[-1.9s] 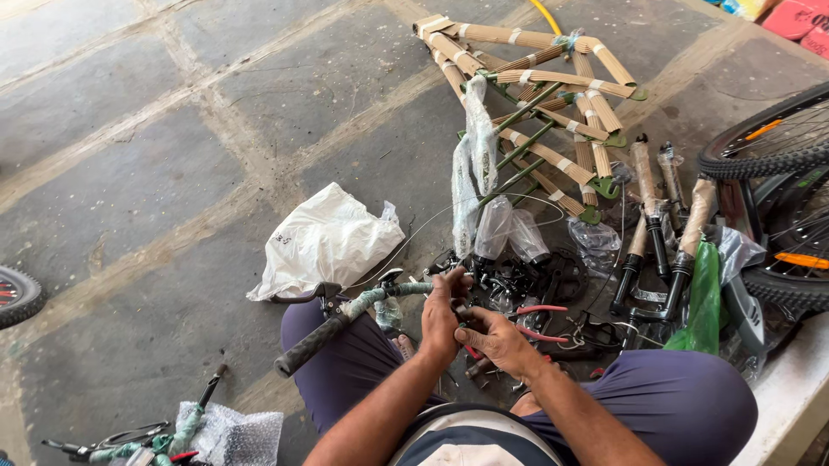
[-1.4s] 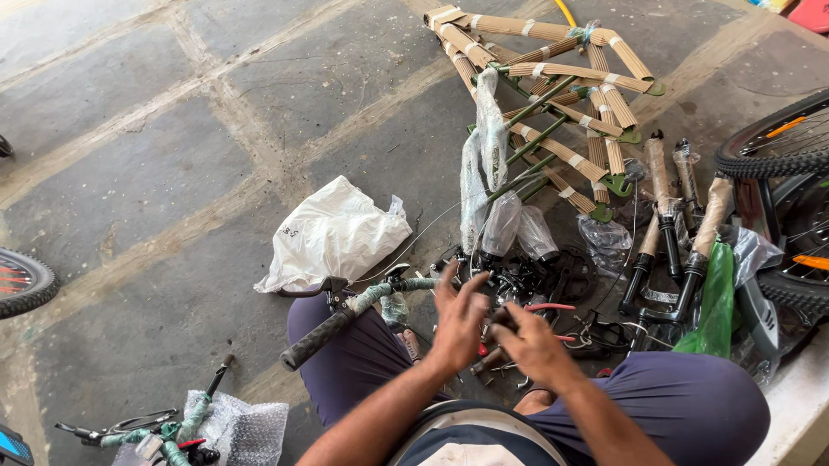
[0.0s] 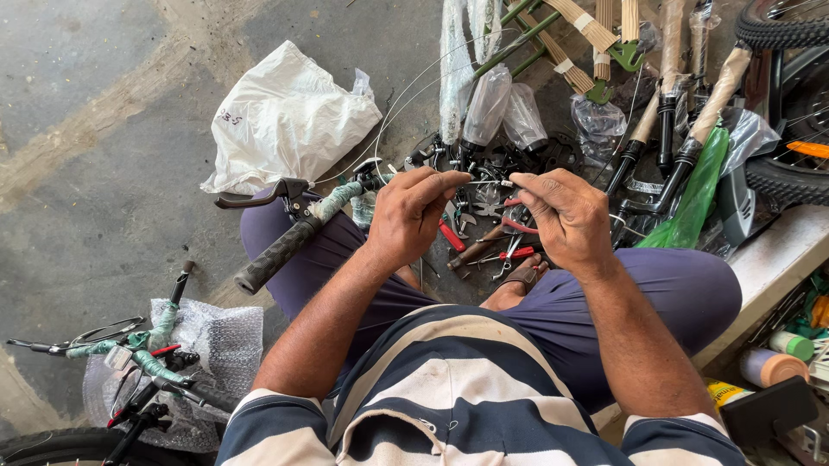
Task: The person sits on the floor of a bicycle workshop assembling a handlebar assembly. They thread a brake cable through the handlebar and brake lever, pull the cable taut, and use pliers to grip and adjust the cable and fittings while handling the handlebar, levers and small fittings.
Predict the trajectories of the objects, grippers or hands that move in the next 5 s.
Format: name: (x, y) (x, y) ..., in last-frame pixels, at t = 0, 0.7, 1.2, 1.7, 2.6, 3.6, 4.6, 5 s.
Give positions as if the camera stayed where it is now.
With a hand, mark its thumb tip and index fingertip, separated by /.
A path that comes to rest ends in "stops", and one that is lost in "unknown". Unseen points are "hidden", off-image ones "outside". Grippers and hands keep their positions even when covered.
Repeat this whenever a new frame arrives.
brake cable with black housing: (490, 183) (500, 198) (554, 218) (600, 222) (533, 202) (493, 180) (390, 180) (316, 183)
left hand: (448, 193)/(465, 177) (463, 207)/(468, 167) (502, 206)/(510, 187) (522, 231)/(529, 204) (509, 197)/(510, 186) (465, 182)/(452, 169) (400, 190)/(396, 183) (320, 260)/(295, 252)
right hand: (520, 191)/(514, 175) (545, 198)/(534, 178) (584, 203)/(577, 184) (614, 221)/(606, 210) (573, 198)/(569, 191) (510, 186)/(503, 177) (416, 187)/(411, 180) (366, 189)/(358, 186)

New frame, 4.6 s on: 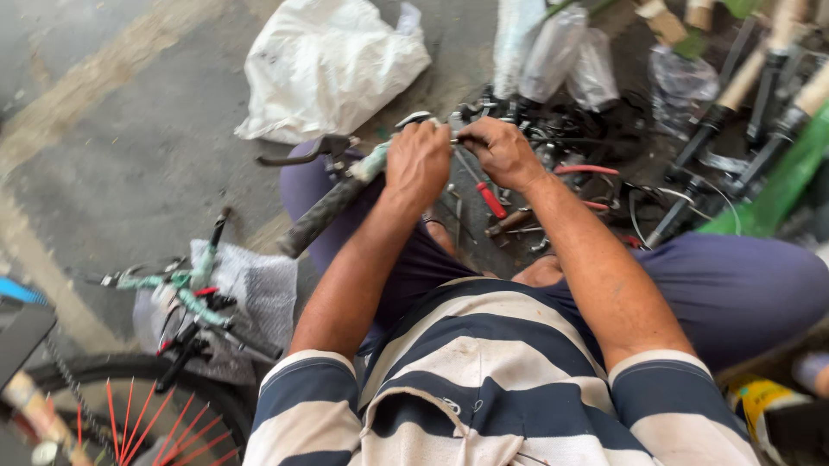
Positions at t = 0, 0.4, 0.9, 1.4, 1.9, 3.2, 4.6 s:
brake cable with black housing: (455, 138) (370, 138) (354, 135) (424, 142) (494, 148) (517, 130) (549, 54)
left hand: (451, 146)/(448, 138) (370, 225)/(345, 216) (321, 221)/(309, 205) (324, 232)/(287, 222) (482, 171)/(479, 154) (506, 157)/(502, 145) (538, 60)/(517, 22)
right hand: (468, 143)/(463, 135) (413, 143)/(405, 138) (370, 141)/(362, 138) (486, 155)/(479, 128) (505, 239)/(498, 221) (571, 146)/(566, 121) outside

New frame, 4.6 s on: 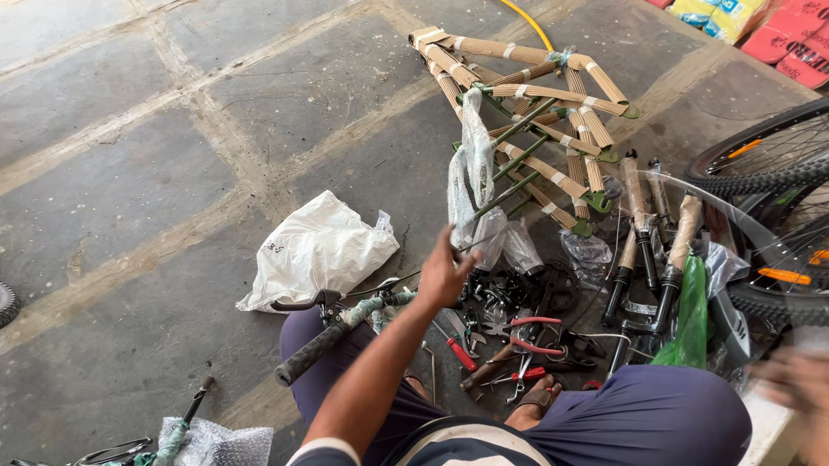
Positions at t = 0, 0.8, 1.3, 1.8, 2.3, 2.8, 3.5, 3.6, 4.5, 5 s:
brake cable with black housing: (469, 247) (510, 317) (516, 318) (515, 319) (513, 322) (522, 343) (518, 354) (436, 323) (514, 312) (509, 329)
left hand: (473, 250)/(456, 228) (486, 338)/(494, 324) (495, 345)/(502, 331) (496, 346)/(504, 332) (497, 353)/(503, 341) (514, 369)/(520, 353) (514, 355)/(511, 347) (514, 357)/(512, 350) (479, 343)/(476, 334) (493, 349)/(484, 343)
right hand: (734, 361)/(725, 353) (545, 320)/(548, 317) (538, 326)/(542, 319) (540, 327)/(545, 321) (502, 369)/(511, 340) (560, 360)/(550, 348) (564, 365)/(551, 352) (554, 368)/(546, 351) (521, 358)/(516, 338) (515, 354)/(515, 348)

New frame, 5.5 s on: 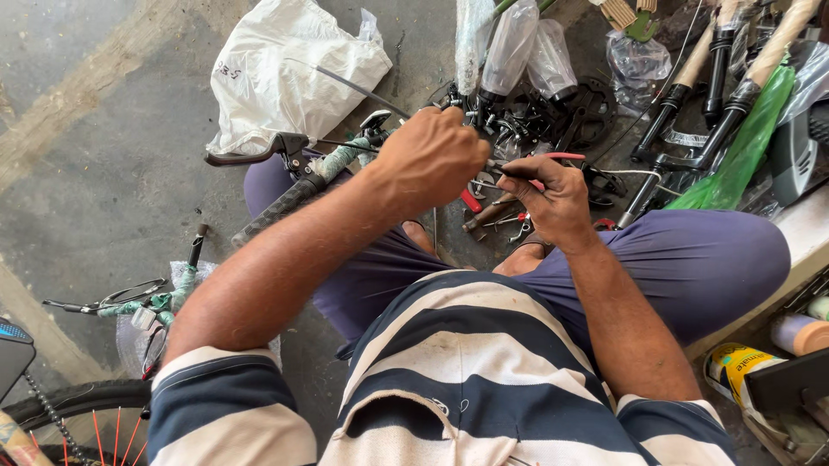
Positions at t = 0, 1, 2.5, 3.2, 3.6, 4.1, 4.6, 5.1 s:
brake cable with black housing: (495, 168) (396, 161) (374, 137) (378, 124) (395, 140) (420, 213) (382, 143) (399, 162)
left hand: (468, 167)/(457, 162) (516, 225)/(547, 191) (359, 150)/(345, 113) (445, 163)/(446, 157) (431, 152)/(440, 158) (360, 119)/(390, 123) (396, 173)/(413, 189) (426, 178)/(420, 177)
right hand: (503, 185)/(506, 172) (575, 179)/(565, 154) (398, 133)/(405, 135) (353, 89)/(358, 109) (451, 163)/(446, 149) (468, 246)/(455, 239) (406, 117)/(410, 126) (382, 138)/(370, 148)

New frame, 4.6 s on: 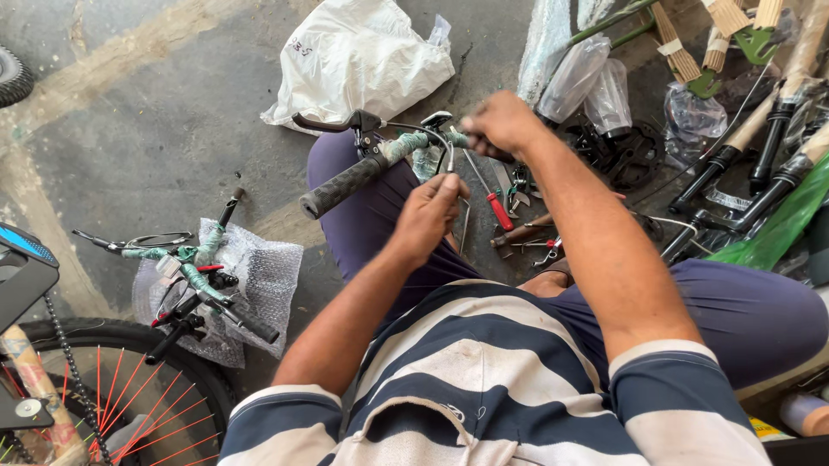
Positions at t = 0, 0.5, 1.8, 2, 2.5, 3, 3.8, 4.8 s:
brake cable with black housing: (440, 145) (456, 165) (456, 145) (467, 146) (501, 154) (502, 113) (491, 147) (480, 161)
left hand: (452, 176)/(464, 195) (479, 186)/(472, 185) (486, 175)/(492, 170) (485, 176)/(490, 165) (499, 137)/(511, 144) (490, 100)/(507, 111) (513, 206)/(482, 160) (488, 195)/(476, 181)
right hand: (467, 125)/(468, 135) (450, 139)/(434, 147) (474, 160)/(468, 162) (493, 137)/(491, 145) (539, 231)/(530, 228) (505, 154)/(509, 150) (497, 177)/(506, 167) (541, 225)/(533, 216)

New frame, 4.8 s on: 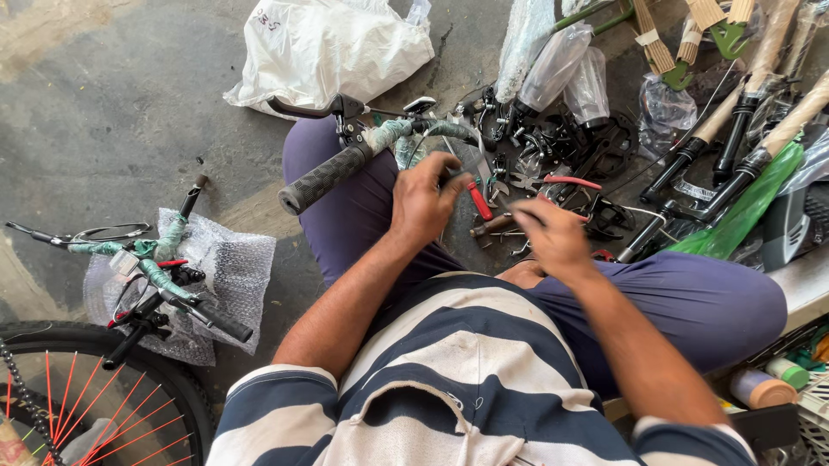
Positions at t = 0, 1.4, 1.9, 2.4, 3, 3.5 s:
handlebar with black grips, green wrap and brake lever: (386, 135) (386, 135) (386, 135) (386, 135) (415, 145) (510, 102)
brake cable with black housing: (464, 149) (459, 197) (439, 190) (469, 174) (468, 137) (577, 36)
left hand: (471, 183)/(459, 169) (436, 213)/(445, 183) (400, 218)/(407, 191) (391, 223)/(388, 218) (393, 211)/(378, 180) (404, 230)/(381, 184)
right hand: (521, 213)/(514, 204) (455, 213)/(450, 189) (453, 214)/(446, 192) (519, 196)/(531, 189) (466, 145)/(444, 163) (613, 40)/(594, 39)

